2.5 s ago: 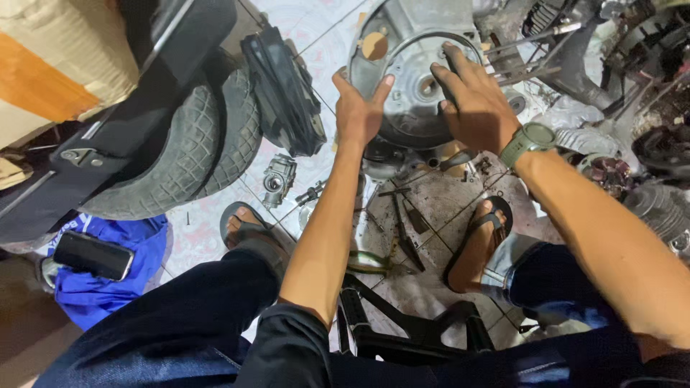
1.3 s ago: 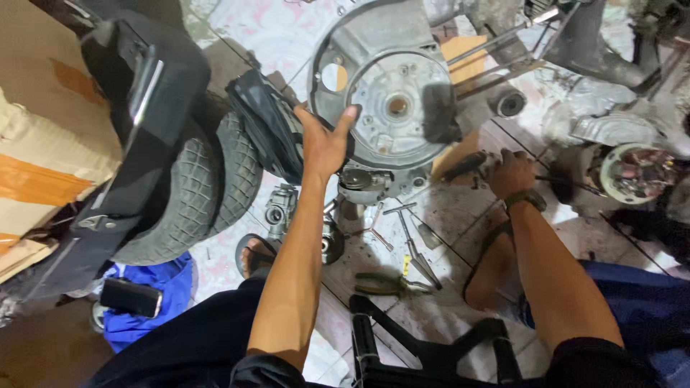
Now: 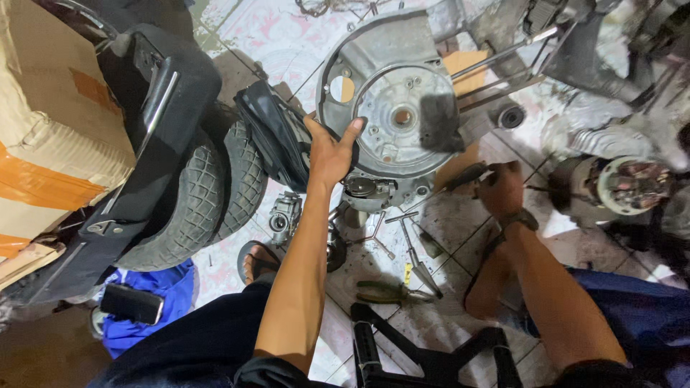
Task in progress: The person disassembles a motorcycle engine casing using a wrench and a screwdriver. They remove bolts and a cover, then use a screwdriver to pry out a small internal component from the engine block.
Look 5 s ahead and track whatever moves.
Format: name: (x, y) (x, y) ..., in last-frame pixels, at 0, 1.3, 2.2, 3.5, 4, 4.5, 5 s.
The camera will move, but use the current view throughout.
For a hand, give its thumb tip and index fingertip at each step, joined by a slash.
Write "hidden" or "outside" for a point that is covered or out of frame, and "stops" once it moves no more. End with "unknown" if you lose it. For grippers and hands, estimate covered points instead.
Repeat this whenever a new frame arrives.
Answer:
Y-shaped socket wrench: (374, 237) (365, 213) (358, 212) (351, 199) (348, 201) (350, 204) (352, 214)
right hand: (489, 177)/(490, 170) (344, 214)/(344, 210) (343, 209)/(349, 210) (341, 202)/(359, 205) (336, 200)/(349, 201) (342, 207)/(356, 211) (339, 208)/(361, 205)

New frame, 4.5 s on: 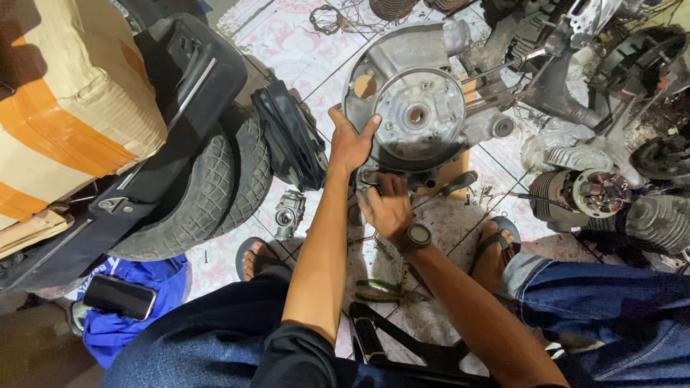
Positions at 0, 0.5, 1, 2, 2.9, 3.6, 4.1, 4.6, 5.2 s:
Y-shaped socket wrench: (368, 192) (371, 199) (374, 241) (374, 241) (374, 241) (374, 241) hidden hidden hidden
T-handle socket wrench: (416, 273) (416, 273) (410, 233) (386, 206) (371, 216) (360, 210) (359, 214) (364, 208) (366, 214)
left hand: (377, 117)/(344, 109) (376, 115)/(345, 107) (379, 117)/(344, 107) (370, 118)/(343, 104) (365, 128)/(350, 113) (351, 125)/(347, 106) stops
right hand: (359, 194)/(373, 199) (358, 194)/(378, 193) (413, 236)/(413, 230) (373, 207)/(373, 200) (365, 214)/(365, 203) (359, 205)/(354, 198) (360, 203)/(352, 200) (369, 205)/(360, 201) (378, 222)/(347, 196)

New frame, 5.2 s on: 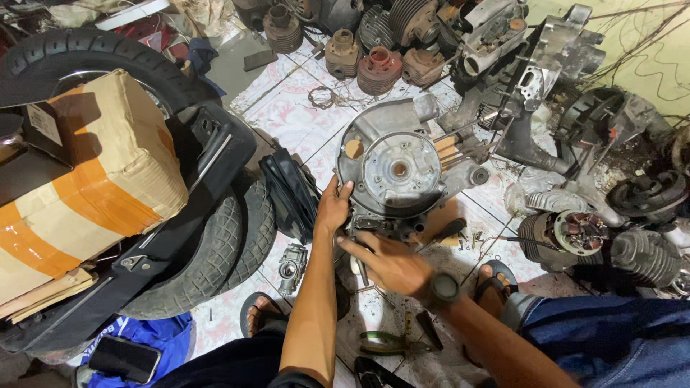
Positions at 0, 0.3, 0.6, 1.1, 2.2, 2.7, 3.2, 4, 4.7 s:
T-handle socket wrench: (360, 259) (354, 258) (355, 259) (346, 250) (350, 242) (349, 249) (351, 268) (410, 267) (366, 264)
left hand: (348, 183)/(345, 170) (349, 183)/(346, 171) (349, 182)/(344, 171) (342, 175)/(334, 167) (342, 151)/(339, 159) (343, 153)/(340, 160) stops
right hand: (372, 267)/(343, 244) (368, 262)/(346, 252) (365, 269)/(364, 270) (346, 265)/(353, 271) (361, 268)/(368, 274) (365, 271)/(376, 281) (358, 264)/(359, 277) (421, 282)/(419, 278) (369, 271)/(370, 273)

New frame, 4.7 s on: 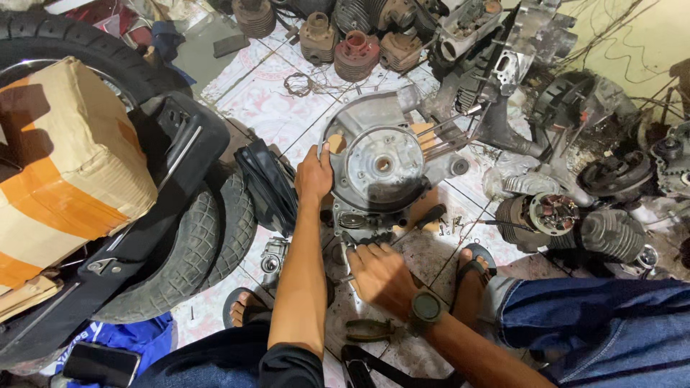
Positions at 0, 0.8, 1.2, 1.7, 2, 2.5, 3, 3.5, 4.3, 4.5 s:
T-handle socket wrench: (349, 254) (335, 250) (339, 259) (342, 258) (340, 265) (341, 270) (345, 272) (341, 277) (425, 267) (429, 271)
right hand: (353, 262)/(354, 263) (339, 265)/(346, 270) (348, 261)/(367, 269) (347, 271)/(350, 250) (343, 269)/(344, 247) (336, 276)/(342, 270) (341, 276)/(347, 280) (336, 279)/(342, 271) (403, 287)/(415, 285) (406, 289)/(416, 285)

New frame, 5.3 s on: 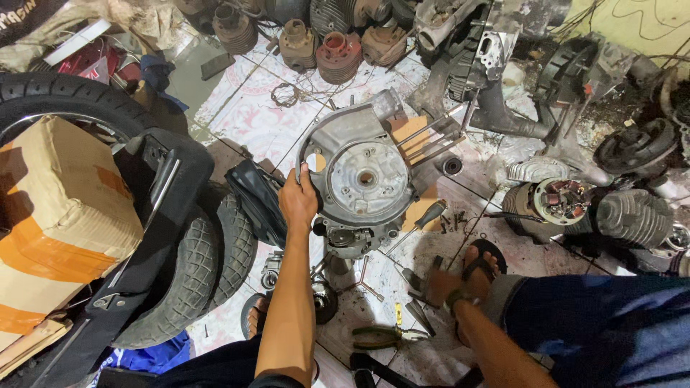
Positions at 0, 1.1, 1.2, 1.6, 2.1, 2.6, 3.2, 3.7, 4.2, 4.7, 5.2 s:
short metal cylinder part: (451, 166) (451, 166) (451, 166) hidden hidden hidden hidden (475, 132) (403, 124) (395, 119) (454, 115)
left hand: (300, 164)/(304, 179) (302, 166)/(308, 175) (300, 162)/(304, 170) (277, 171)/(293, 180) (302, 182)/(311, 191) (307, 179)/(318, 182) (299, 180)/(316, 180) (289, 186)/(289, 186) (298, 179)/(303, 175) (296, 183)/(308, 185) (295, 187)/(296, 187)
right hand: (433, 279)/(433, 285) (420, 153)/(420, 154) (422, 154)/(423, 152) (407, 174)/(411, 171) (399, 183)/(401, 178) (419, 211)/(417, 214) (409, 203)/(413, 192) (463, 129)/(469, 128) (398, 140)/(387, 120) (389, 119)/(383, 106) (443, 127)/(461, 109)

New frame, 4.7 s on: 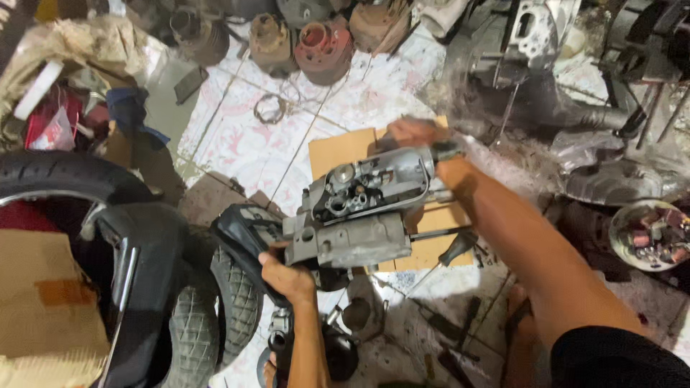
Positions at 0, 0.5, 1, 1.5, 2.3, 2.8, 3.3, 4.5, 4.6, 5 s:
grey aluminium engine casing: (358, 212) (366, 204) (360, 212) (365, 212) (370, 222) (372, 223) (367, 228) stops
Y-shaped socket wrench: (379, 339) (379, 339) (379, 339) (379, 339) (379, 339) (379, 339) (379, 339) (391, 336) (391, 326) (388, 337)
short metal cylinder part: (397, 137) (475, 141) (497, 283) (415, 267) stops
left hand: (274, 253)/(291, 248) (279, 247)/(281, 246) (263, 247)/(284, 246) (273, 255)/(296, 252) (281, 267)/(306, 257) (289, 265)/(309, 256) (248, 289)/(265, 280) (350, 377)/(382, 352) (359, 369)/(382, 352) (362, 364)/(375, 355)
right hand: (388, 137)/(379, 121) (460, 158)/(485, 125) (498, 275)/(521, 272) (411, 280)/(417, 253) (416, 272)/(418, 252) (418, 275)/(422, 252) (438, 296)/(444, 281) (416, 377)/(422, 356) (413, 371)/(419, 349) outside/(418, 387)

